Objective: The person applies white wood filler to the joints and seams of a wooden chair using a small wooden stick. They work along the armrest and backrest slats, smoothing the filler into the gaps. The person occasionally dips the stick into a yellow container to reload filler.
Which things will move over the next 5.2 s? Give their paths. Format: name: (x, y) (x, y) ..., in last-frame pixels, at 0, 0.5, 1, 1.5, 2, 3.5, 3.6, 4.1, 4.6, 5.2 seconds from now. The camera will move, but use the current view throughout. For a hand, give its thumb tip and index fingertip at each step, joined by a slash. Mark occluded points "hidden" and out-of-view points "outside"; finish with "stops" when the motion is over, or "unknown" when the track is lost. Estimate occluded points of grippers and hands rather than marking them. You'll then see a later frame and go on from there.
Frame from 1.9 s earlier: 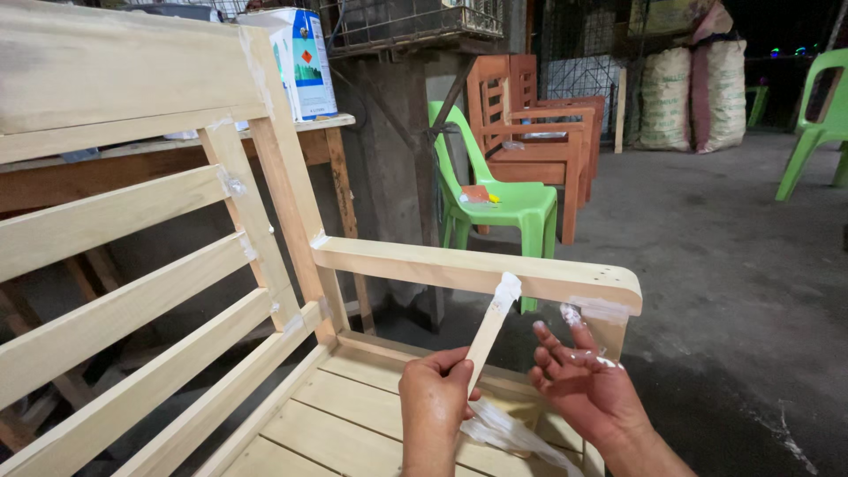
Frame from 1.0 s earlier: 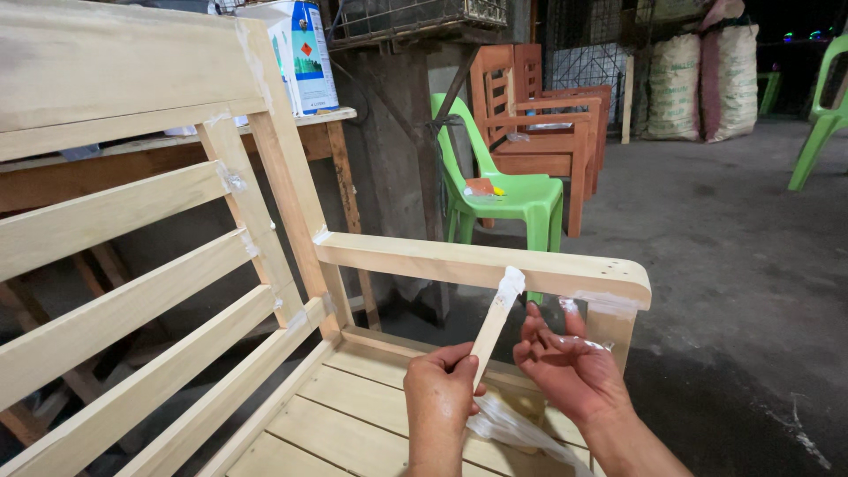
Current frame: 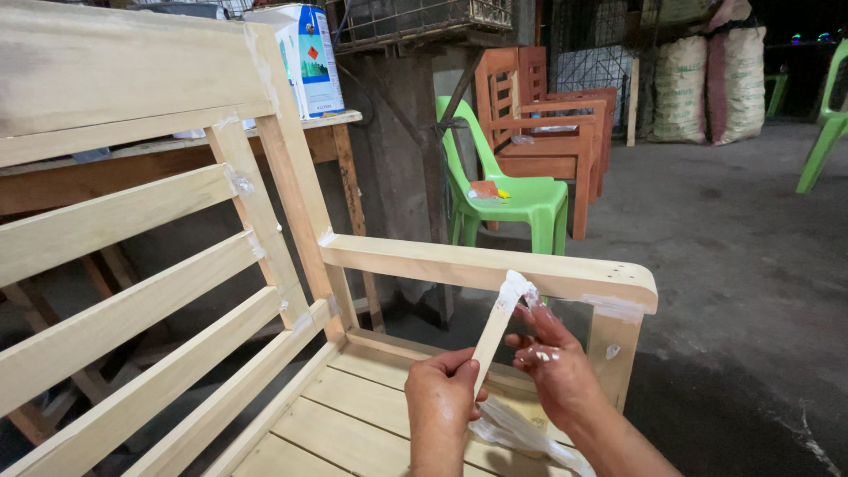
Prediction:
small flat wooden stick tipped with white filler: (494, 330) (482, 331) (493, 330) (493, 330) (490, 329) (487, 336) (487, 337) (472, 336) (474, 337) (482, 334)
left hand: (473, 360)/(477, 353) (463, 362)/(467, 355) (474, 360)/(478, 353) (474, 360)/(475, 354) (470, 360)/(476, 354) (465, 365)/(470, 358) (465, 367)/(468, 363) (452, 367)/(454, 361) (455, 367)/(458, 361) (464, 361)/(466, 355)
right hand: (524, 349)/(525, 305) (550, 344)/(551, 316) (557, 332)/(556, 315) (536, 340)/(550, 300) (527, 328)/(531, 298) (516, 340)/(518, 299) (517, 353)/(513, 309) (532, 345)/(539, 311) (533, 337)/(541, 308) (529, 340)/(538, 299)

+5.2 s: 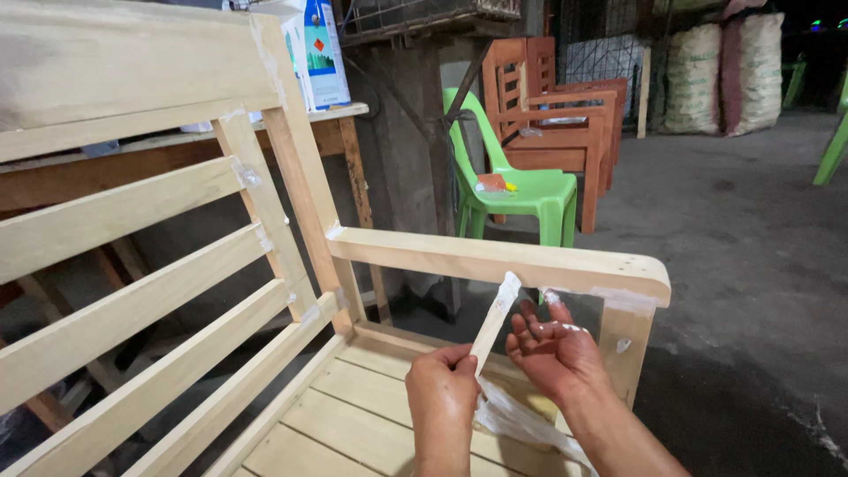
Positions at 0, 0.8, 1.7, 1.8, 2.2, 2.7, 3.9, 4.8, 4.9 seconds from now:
small flat wooden stick tipped with white filler: (490, 327) (489, 327) (494, 325) (494, 325) (494, 326) (488, 320) (506, 319) (498, 326) (494, 326)
right hand: (537, 333)/(546, 292) (529, 317)/(528, 286) (575, 332)/(594, 300) (570, 330)/(588, 292) (547, 318)/(575, 287) (540, 302)/(544, 288) (563, 349)/(569, 303) (559, 344)/(571, 311) (579, 332)/(579, 313)

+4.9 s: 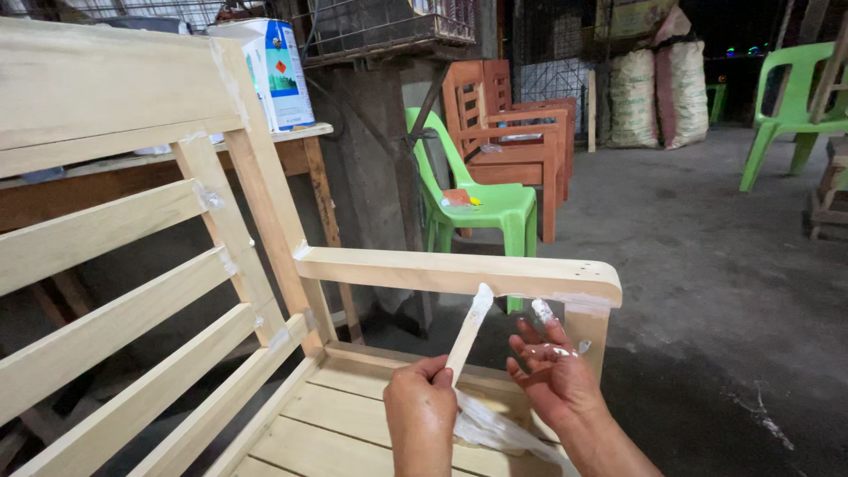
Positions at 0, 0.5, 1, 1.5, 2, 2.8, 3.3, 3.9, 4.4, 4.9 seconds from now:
small flat wooden stick tipped with white filler: (465, 337) (467, 333) (472, 327) (469, 326) (470, 328) (483, 330) (483, 329) (496, 327) stops
left hand: (448, 367)/(448, 363) (447, 367)/(447, 357) (452, 364)/(453, 354) (451, 361)/(450, 351) (452, 361)/(451, 351) (463, 361)/(462, 352) (462, 364)/(464, 354) (477, 359)/(477, 351) stops
right hand: (545, 337)/(545, 319) (538, 332)/(542, 311) (524, 328)/(527, 300) (542, 335)/(547, 311) (540, 325)/(549, 299) (530, 348)/(527, 309) (517, 344)/(514, 294) (553, 332)/(546, 318) (545, 340)/(560, 310) (539, 338)/(555, 301)

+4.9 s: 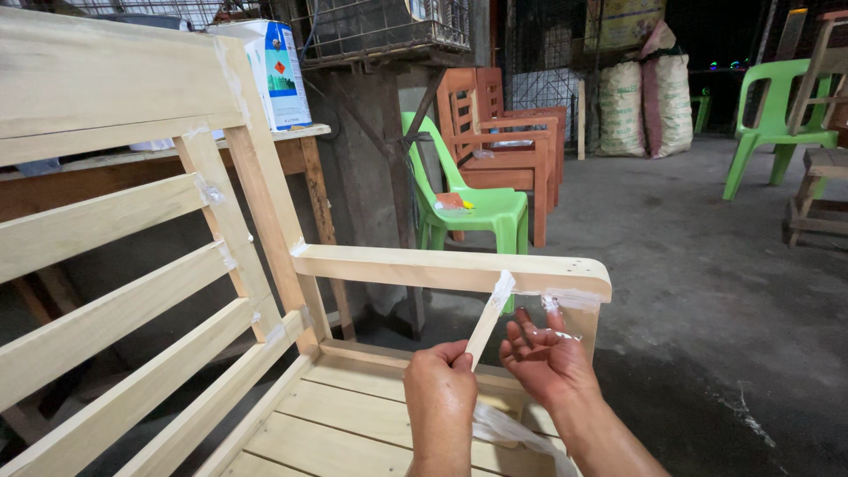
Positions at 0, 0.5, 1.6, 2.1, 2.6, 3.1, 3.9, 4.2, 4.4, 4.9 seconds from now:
right hand: (530, 336)/(546, 301) (513, 330)/(528, 301) (518, 371)/(528, 296) (515, 352)/(495, 296) (524, 364)/(525, 297) (513, 362)/(512, 303) (528, 327)/(525, 300) (532, 323)/(533, 299) (521, 316)/(522, 291) (521, 332)/(525, 305)

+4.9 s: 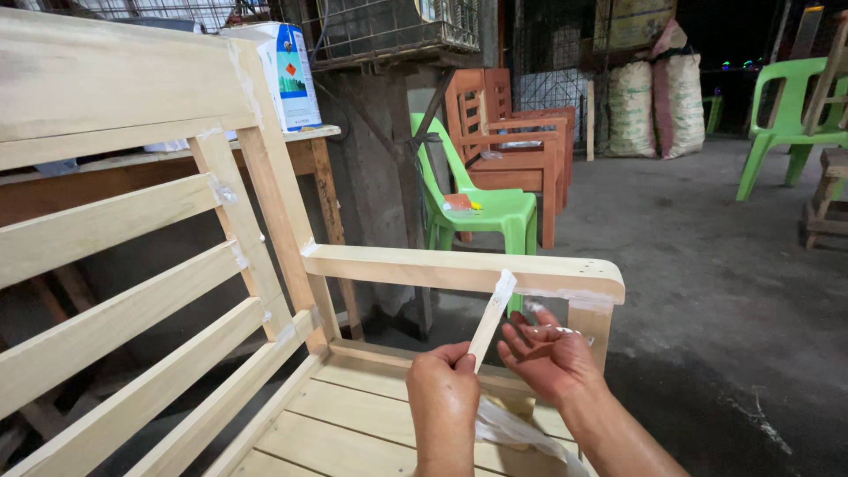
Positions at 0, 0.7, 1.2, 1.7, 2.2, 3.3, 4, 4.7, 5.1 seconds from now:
right hand: (531, 334)/(535, 306) (521, 320)/(519, 293) (508, 332)/(503, 294) (508, 323)/(501, 293) (518, 343)/(518, 310) (521, 354)/(543, 291) (517, 368)/(533, 298) (526, 372)/(550, 300) (522, 360)/(551, 300)

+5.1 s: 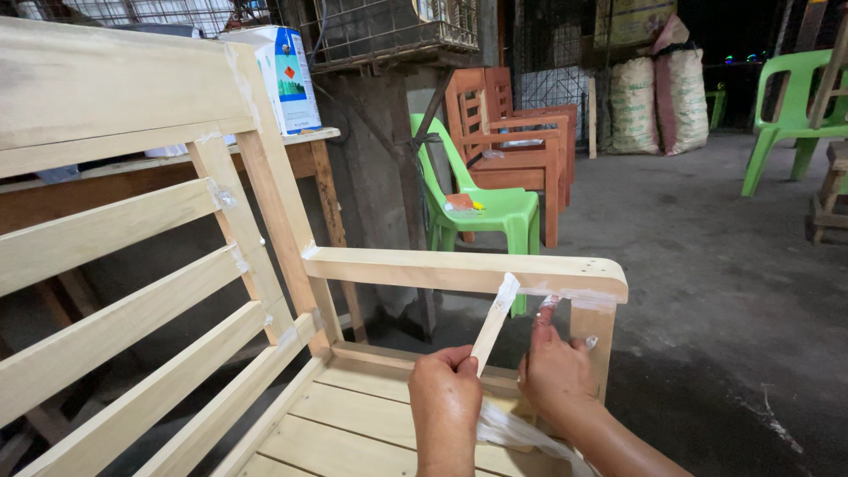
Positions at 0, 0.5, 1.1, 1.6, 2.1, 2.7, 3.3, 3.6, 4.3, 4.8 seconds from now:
right hand: (526, 360)/(555, 299) (503, 361)/(525, 298) (509, 364)/(521, 297) (530, 352)/(535, 293) (546, 365)/(555, 290) (543, 361)/(548, 296) (539, 359)/(549, 285) (526, 359)/(524, 288) (536, 341)/(552, 305) (524, 328)/(525, 302)

